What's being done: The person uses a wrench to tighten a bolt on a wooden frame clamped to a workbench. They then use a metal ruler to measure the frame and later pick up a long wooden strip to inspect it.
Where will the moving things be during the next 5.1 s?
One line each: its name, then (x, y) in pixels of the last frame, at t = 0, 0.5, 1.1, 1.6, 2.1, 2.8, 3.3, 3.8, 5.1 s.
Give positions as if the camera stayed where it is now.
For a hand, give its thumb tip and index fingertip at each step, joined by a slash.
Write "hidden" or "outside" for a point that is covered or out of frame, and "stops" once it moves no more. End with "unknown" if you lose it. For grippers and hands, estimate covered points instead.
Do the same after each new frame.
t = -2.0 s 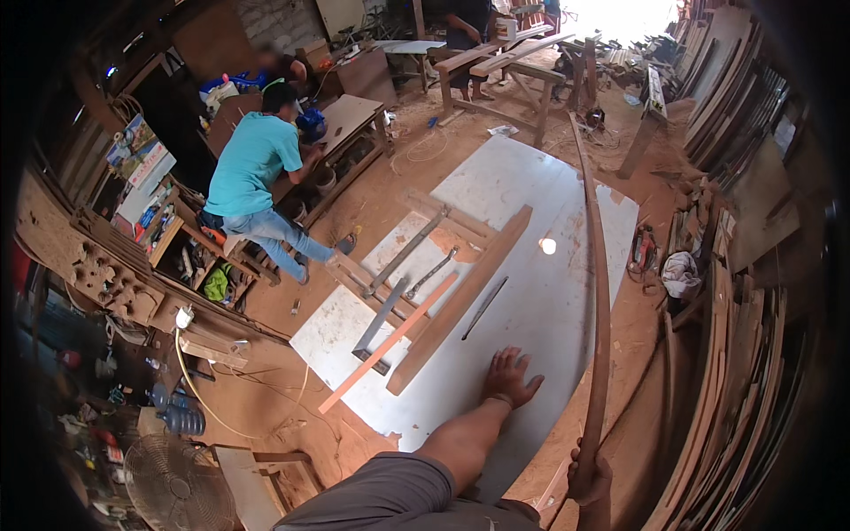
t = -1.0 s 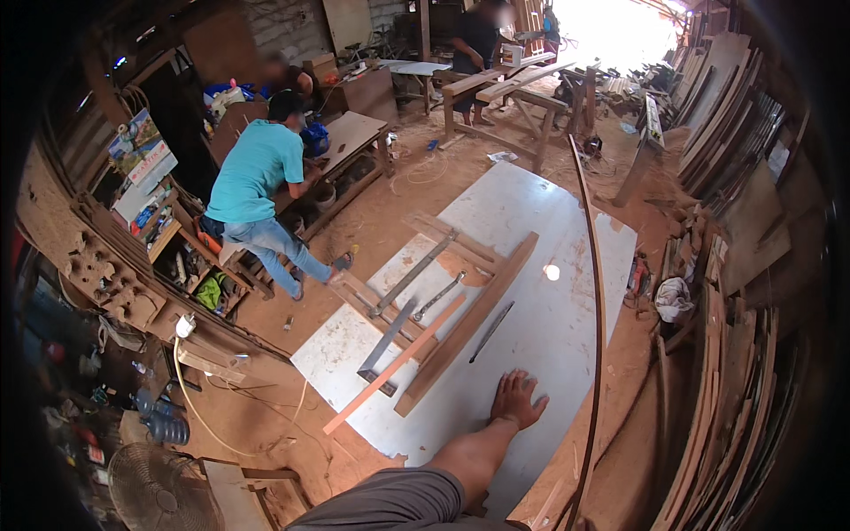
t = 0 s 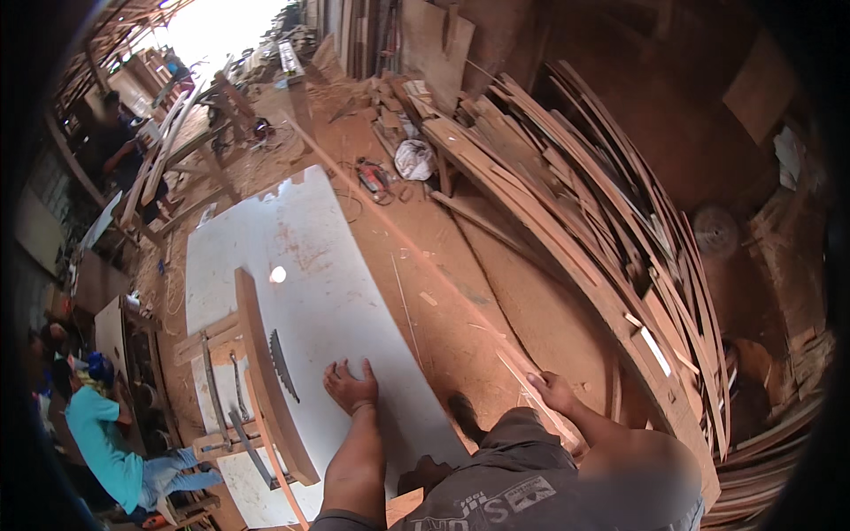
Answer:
long thin wooden strip: (436, 276) (551, 256) (554, 236) (554, 236) hidden hidden hidden hidden hidden
silver ring wrench: (238, 381) (238, 381) (238, 381) (238, 381) (242, 383) (237, 465) (235, 462) (247, 458) (233, 424)
left hand: (364, 363)/(346, 363) (356, 364)/(334, 363) (361, 365)/(340, 362) (357, 380)/(352, 380) (243, 470)/(231, 475) (252, 462)/(238, 468) (256, 465)/(240, 469) (248, 467)/(234, 472) (247, 468)/(233, 472)
right hand: (530, 376)/(540, 385) (611, 364)/(626, 360) (630, 334)/(643, 331) (466, 344)/(461, 347) (241, 395)/(248, 385) (232, 461)/(238, 463) (231, 458)/(228, 467) (246, 458)/(252, 461) (234, 417)/(240, 423)

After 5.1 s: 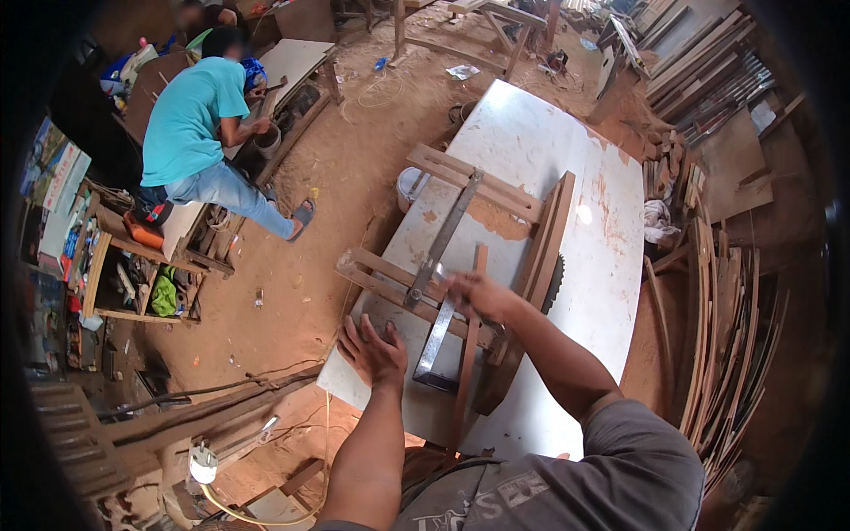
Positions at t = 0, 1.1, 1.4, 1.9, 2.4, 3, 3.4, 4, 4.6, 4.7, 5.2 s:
silver ring wrench: (449, 288) (474, 196) (512, 176) (443, 177) (382, 184) (311, 197) (311, 197) (311, 197) (311, 197) (311, 197) (535, 192)
right hand: (451, 280)/(446, 289) (468, 184)/(464, 189) (513, 183)/(514, 180) (427, 176)/(422, 160) (436, 175)/(436, 162) (467, 268)/(470, 258) (409, 213)/(412, 211) (372, 195)/(380, 181) (393, 159)/(398, 159) (413, 161)/(424, 161) (530, 191)/(515, 192)

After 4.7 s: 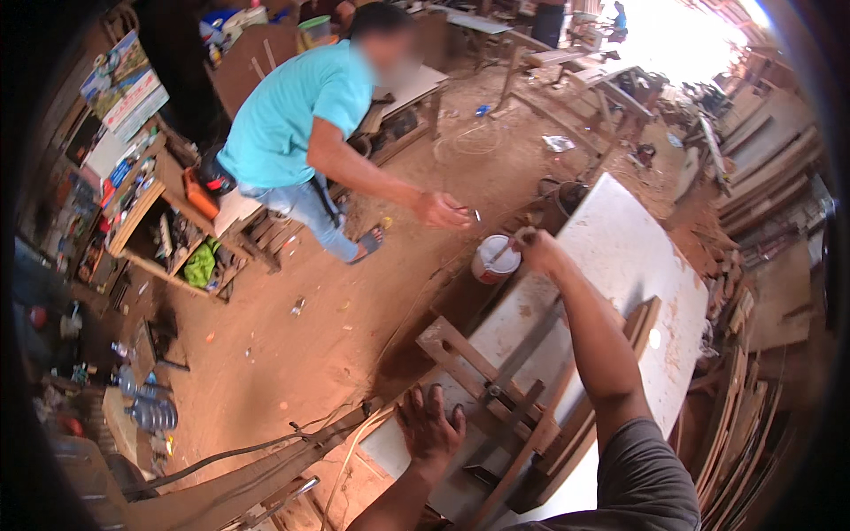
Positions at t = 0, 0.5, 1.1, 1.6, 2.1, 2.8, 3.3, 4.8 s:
silver ring wrench: (470, 212) (650, 328) (645, 318) (587, 319) (542, 276) (601, 276) (609, 402) hidden
left hand: (458, 410)/(435, 388) (441, 403)/(420, 381) (439, 408)/(421, 383) (440, 407)/(421, 384) (441, 408)/(420, 382) (447, 410)/(424, 385) (452, 392)/(430, 371) (604, 459)/(611, 445)
right hand: (510, 241)/(518, 243) (630, 318)/(614, 314) (640, 312)/(608, 311) (577, 302)/(568, 304) (544, 265)/(539, 263) (594, 277)/(592, 286) (565, 407)/(568, 407) outside

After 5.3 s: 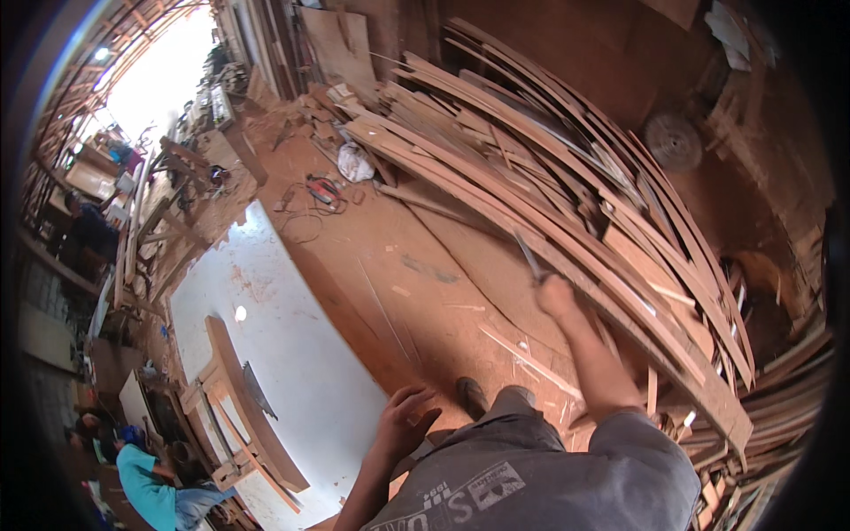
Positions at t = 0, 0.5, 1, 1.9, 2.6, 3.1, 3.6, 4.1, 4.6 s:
long thin wooden strip: (538, 222) (498, 195) (464, 200) (357, 308) (300, 341) (289, 364) (274, 384) (278, 384) (281, 380)
metal try square ruler: (534, 265) (591, 266) (567, 298) (382, 263) (464, 312) (422, 372) (409, 394) stops
left hand: (439, 413)/(432, 394) (425, 417)/(414, 407) (432, 409)/(422, 399) (442, 355)/(439, 339) (348, 375)/(374, 371) (389, 431)/(377, 417) (392, 449)/(379, 438) stops
right hand: (537, 281)/(543, 284) (594, 271)/(599, 262) (565, 308)/(573, 294) (359, 275)/(381, 286) (469, 307)/(467, 331) (425, 385)/(410, 366) (418, 404)/(394, 390) (415, 407)/(389, 393) (420, 406)/(396, 390)

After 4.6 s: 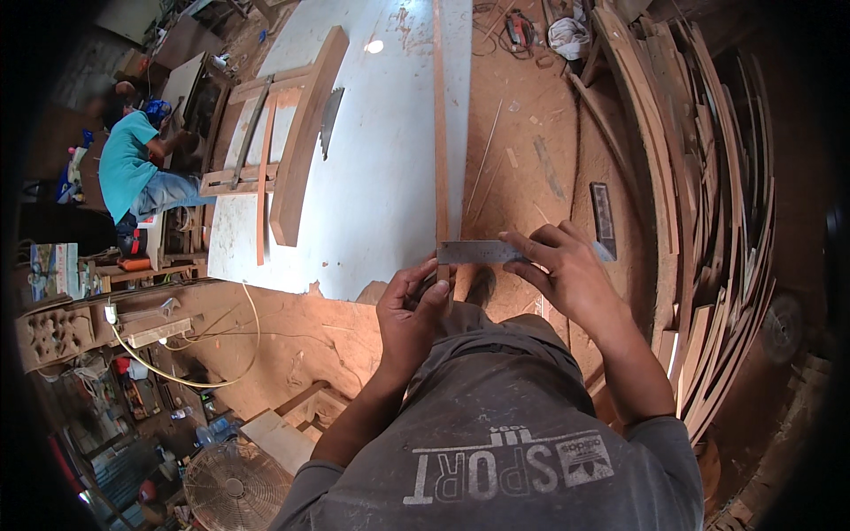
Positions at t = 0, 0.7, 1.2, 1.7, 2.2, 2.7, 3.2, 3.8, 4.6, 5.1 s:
long thin wooden strip: (440, 106) (440, 106) (439, 105) (469, 94) (510, 85) (592, 133) (671, 154) (673, 157) (649, 107) (649, 107)
metal try square ruler: (513, 252) (515, 252) (514, 253) (511, 230) (575, 276) (628, 328) (662, 367) (676, 367) (623, 248) (412, 168)
left hand: (438, 284)/(436, 263) (440, 284)/(436, 264) (439, 283)/(437, 263) (500, 296)/(490, 260) unknown
right hand: (518, 272)/(511, 235) (518, 272)/(512, 235) (517, 272)/(512, 237) (493, 240)/(493, 252) (559, 281)/(565, 291) (595, 355)/(607, 351) (652, 369)/(667, 367) (673, 365)/(685, 365) (617, 250)/(628, 256) (397, 170)/(419, 160)

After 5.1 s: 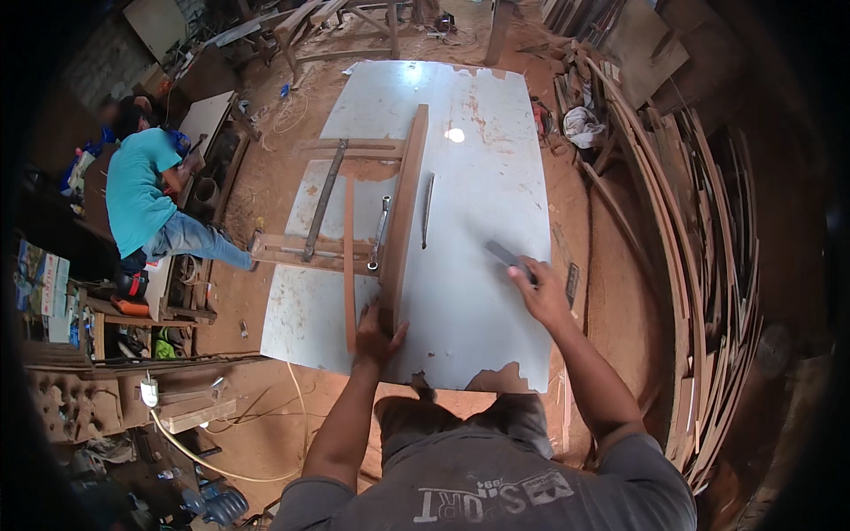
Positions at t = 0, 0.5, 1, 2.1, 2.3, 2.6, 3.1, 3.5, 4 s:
metal try square ruler: (523, 269) (460, 226) stops
wooden saw fence frame: (385, 212) (389, 220) (392, 226) (401, 235) stops
left hand: (404, 325)/(377, 298) (398, 338)/(381, 310) (401, 345)/(390, 317) (407, 343)/(393, 309) stops
right hand: (515, 271)/(525, 261) (451, 232)/(456, 217) (450, 233)/(455, 216) (456, 236)/(459, 217) stops

